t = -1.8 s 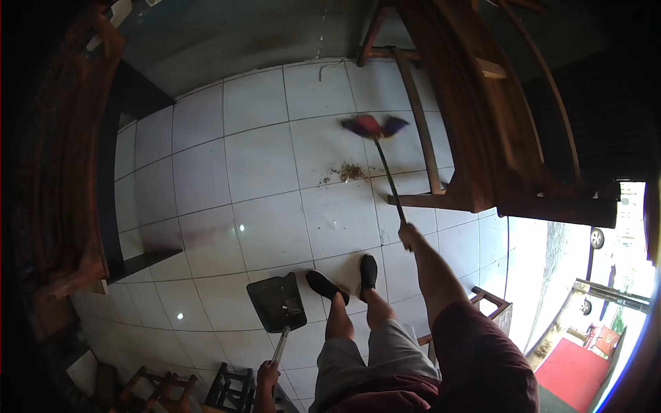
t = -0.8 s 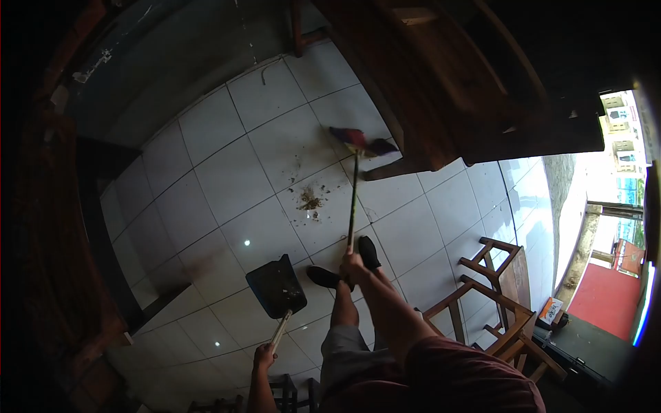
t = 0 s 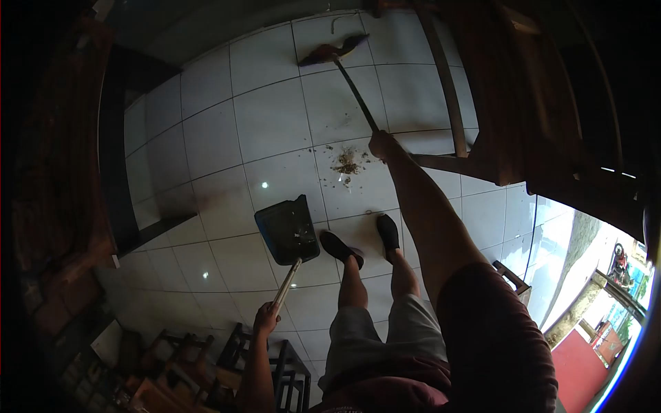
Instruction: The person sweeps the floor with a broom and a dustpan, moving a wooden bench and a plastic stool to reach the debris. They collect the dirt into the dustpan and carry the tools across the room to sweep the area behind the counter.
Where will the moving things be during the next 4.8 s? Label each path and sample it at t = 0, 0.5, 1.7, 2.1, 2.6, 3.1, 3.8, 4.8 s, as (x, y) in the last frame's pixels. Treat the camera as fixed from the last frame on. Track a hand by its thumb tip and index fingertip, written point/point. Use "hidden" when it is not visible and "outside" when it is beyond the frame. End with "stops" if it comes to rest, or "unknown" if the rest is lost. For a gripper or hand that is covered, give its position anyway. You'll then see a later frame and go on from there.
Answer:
long-handled broom with multicolored bristles: (336, 59) (346, 130) (249, 163) (293, 172) (328, 162) (373, 181) (245, 241) (333, 202)
dark long-handled dustpan: (288, 232) (322, 257) (330, 269) (334, 290) (351, 291) (380, 264) (373, 296) (420, 290)
left hand: (276, 303)/(278, 308) (327, 320)/(326, 323) (358, 342)/(354, 335) (355, 348)/(354, 347) (371, 343)/(371, 345) (391, 335)/(387, 332) (420, 336)/(423, 335) (452, 321)/(452, 323)
right hand: (376, 146)/(380, 149) (447, 246)/(449, 247) (362, 203)/(365, 197) (416, 203)/(417, 192) (449, 237)/(451, 235) (476, 254)/(477, 249) (339, 229)/(343, 223) (438, 222)/(440, 216)

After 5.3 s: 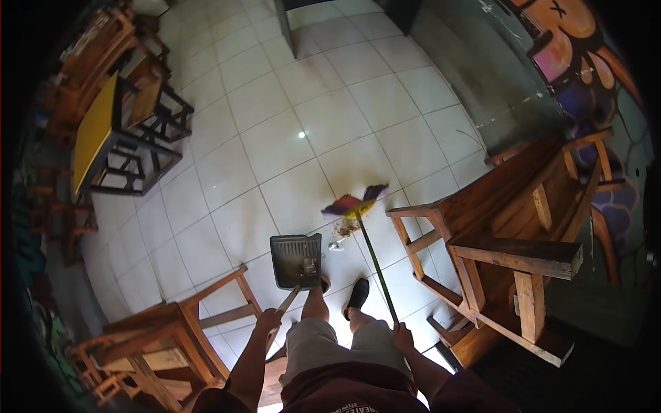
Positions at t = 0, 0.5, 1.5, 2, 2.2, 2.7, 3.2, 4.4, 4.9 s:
long-handled broom with multicolored bristles: (357, 214) (304, 179) (201, 248) (314, 270) (302, 259) (207, 213) (352, 206) (317, 270) (358, 291)
dark long-handled dustpan: (296, 262) (320, 304) (317, 329) (326, 335) (321, 335) (311, 331) (309, 323) (315, 339) (335, 346)
left hand: (282, 322)/(281, 316) (310, 360)/(310, 364) (342, 387)/(339, 380) (348, 384)/(347, 381) (344, 385)/(342, 381) (334, 384)/(334, 383) (311, 375)/(312, 376) (305, 378)/(303, 381) (333, 375)/(327, 374)
right hand: (395, 326)/(397, 324) (364, 250)/(369, 248) (269, 269)/(272, 265) (414, 319)/(419, 314) (408, 323)/(412, 321) (269, 241)/(274, 238) (396, 291)/(399, 292) (385, 337)/(389, 336) (419, 363)/(423, 363)

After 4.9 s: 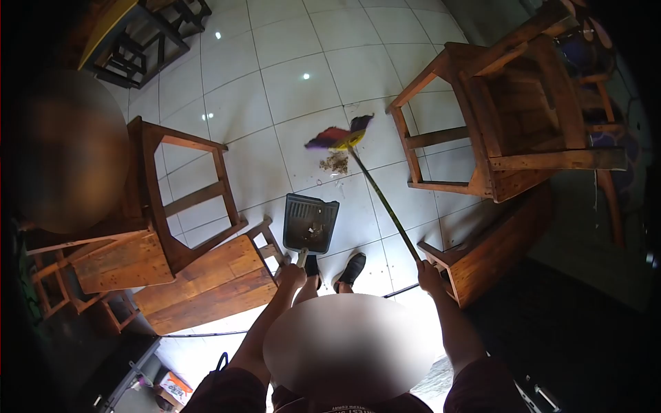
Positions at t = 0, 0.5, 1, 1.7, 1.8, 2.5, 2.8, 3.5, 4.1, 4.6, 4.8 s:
long-handled broom with multicolored bristles: (349, 147) (349, 170) (323, 209) (281, 179) (311, 215) (309, 267) (344, 281) (449, 250) (505, 237) (524, 162) (506, 161)
dark long-handled dustpan: (310, 224) (325, 204) (326, 200) (321, 273) (322, 288) (324, 335) (321, 338) (372, 307) (407, 254) (419, 221) (415, 212)
left hand: (301, 267)/(294, 268) (315, 244)/(312, 244) (312, 247)/(308, 245) (323, 318)/(320, 319) (322, 332)/(320, 332) (319, 371)/(317, 370) (317, 370)/(315, 370) (338, 340)/(332, 340) (374, 266)/(365, 261) (400, 235)/(391, 227) (397, 228)/(387, 220)
right hand: (418, 260)/(421, 267) (389, 285)/(391, 292) (417, 343)/(419, 353) (372, 250)/(380, 253) (406, 293)/(413, 291) (390, 329)/(397, 327) (412, 349)/(417, 349) (436, 359)/(429, 368) (448, 352)/(436, 356) (488, 193)/(487, 195) (464, 204)/(463, 205)

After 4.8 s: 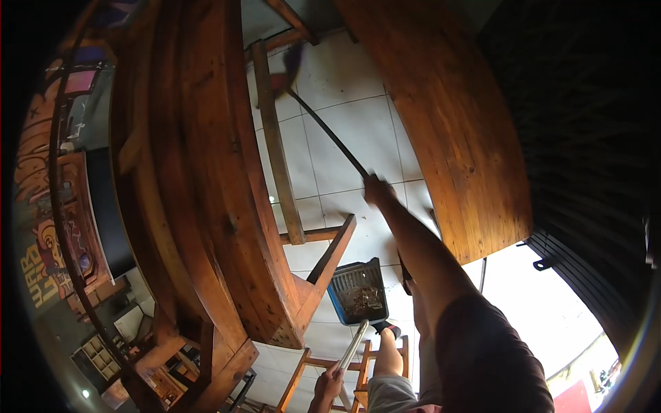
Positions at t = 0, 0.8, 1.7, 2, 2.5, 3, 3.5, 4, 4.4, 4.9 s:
long-handled broom with multicolored bristles: (291, 92) (300, 98) (371, 188) (292, 187) (391, 237) (365, 96) (399, 278) (409, 248) (414, 320) (455, 298)
dark long-handled dustpan: (358, 292) (362, 299) (362, 312) (368, 311) (366, 333) (366, 327) (361, 349) (351, 362) (356, 361) (376, 360)
left hand: (343, 371)/(339, 365) (343, 373)/(343, 367) (340, 384)/(338, 375) (346, 385)/(344, 377) (344, 395)/(341, 385) (349, 388)/(348, 380) (334, 402)/(333, 392) (329, 404)/(328, 395) (333, 401)/(331, 393) (362, 404)/(360, 398)
right hand: (367, 188)/(370, 182) (383, 215)/(383, 208) (442, 329)/(445, 326) (395, 268)/(400, 264) (461, 344)/(467, 344) (410, 223)/(412, 224) (448, 382)/(451, 382) (426, 352)/(426, 352) (464, 412)/outside (507, 379)/(511, 378)

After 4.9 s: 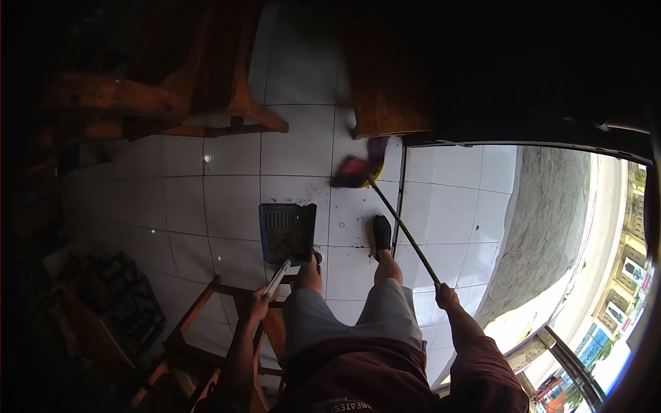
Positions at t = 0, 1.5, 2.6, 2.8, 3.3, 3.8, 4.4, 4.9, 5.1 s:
long-handled broom with multicolored bristles: (370, 180) (327, 259) (355, 221) (354, 223) (369, 224) (444, 227) (396, 273) (459, 272) (439, 287)
dark long-handled dustpan: (287, 234) (393, 318) (436, 246) (436, 238) (441, 233) (440, 233) (448, 259) (438, 271) (446, 274)
left hand: (268, 294)/(266, 290) (421, 339)/(420, 336) (462, 261)/(460, 261) (465, 251)/(462, 251) (471, 234)/(469, 234) (461, 232)/(459, 231) (472, 265)/(469, 264) (466, 273)/(464, 272) (469, 278)/(466, 276)
right hand: (438, 284)/(443, 289) (451, 248)/(451, 241) (471, 195)/(472, 191) (454, 195)/(455, 188) (458, 191)/(458, 185) (539, 192)/(540, 187) (478, 214)/(479, 206) (547, 230)/(548, 223) (536, 236)/(537, 230)

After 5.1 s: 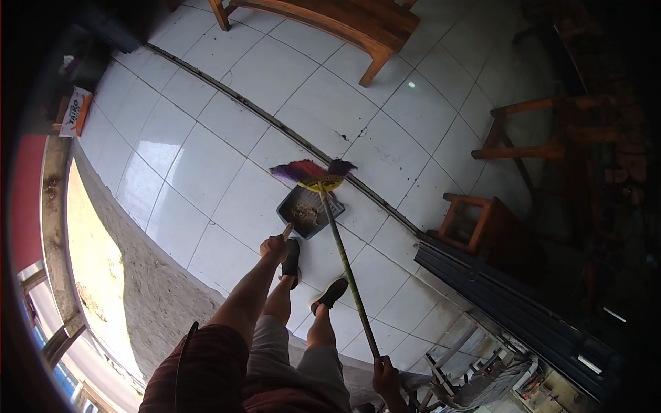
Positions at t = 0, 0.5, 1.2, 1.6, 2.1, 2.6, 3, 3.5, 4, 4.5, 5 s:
long-handled broom with multicolored bristles: (321, 190) (337, 118) (331, 135) (346, 178) (304, 186) (302, 307) (364, 247) (268, 377) (403, 273) (296, 386) (387, 292)
dark long-handled dustpan: (309, 210) (288, 183) (259, 202) (259, 222) (213, 228) (195, 242) (215, 234) (228, 238) (239, 255) (256, 282) (309, 277)
left hand: (282, 243)/(282, 241) (258, 213)/(257, 211) (239, 241)/(239, 239) (230, 256)/(230, 256) (178, 258)/(177, 255) (154, 265)/(152, 267) (156, 245)/(153, 247) (175, 246)/(172, 244) (169, 269)/(172, 262) (203, 289)/(198, 294) (272, 289)/(271, 284)
right hand: (378, 357)/(380, 359) (350, 251)/(354, 259) (367, 297)/(369, 302) (327, 335)/(327, 339) (270, 313)/(273, 317) (274, 408)/(274, 409) (294, 329)/(294, 332) outside (333, 346)/(328, 347) outside (291, 344)/(282, 345)

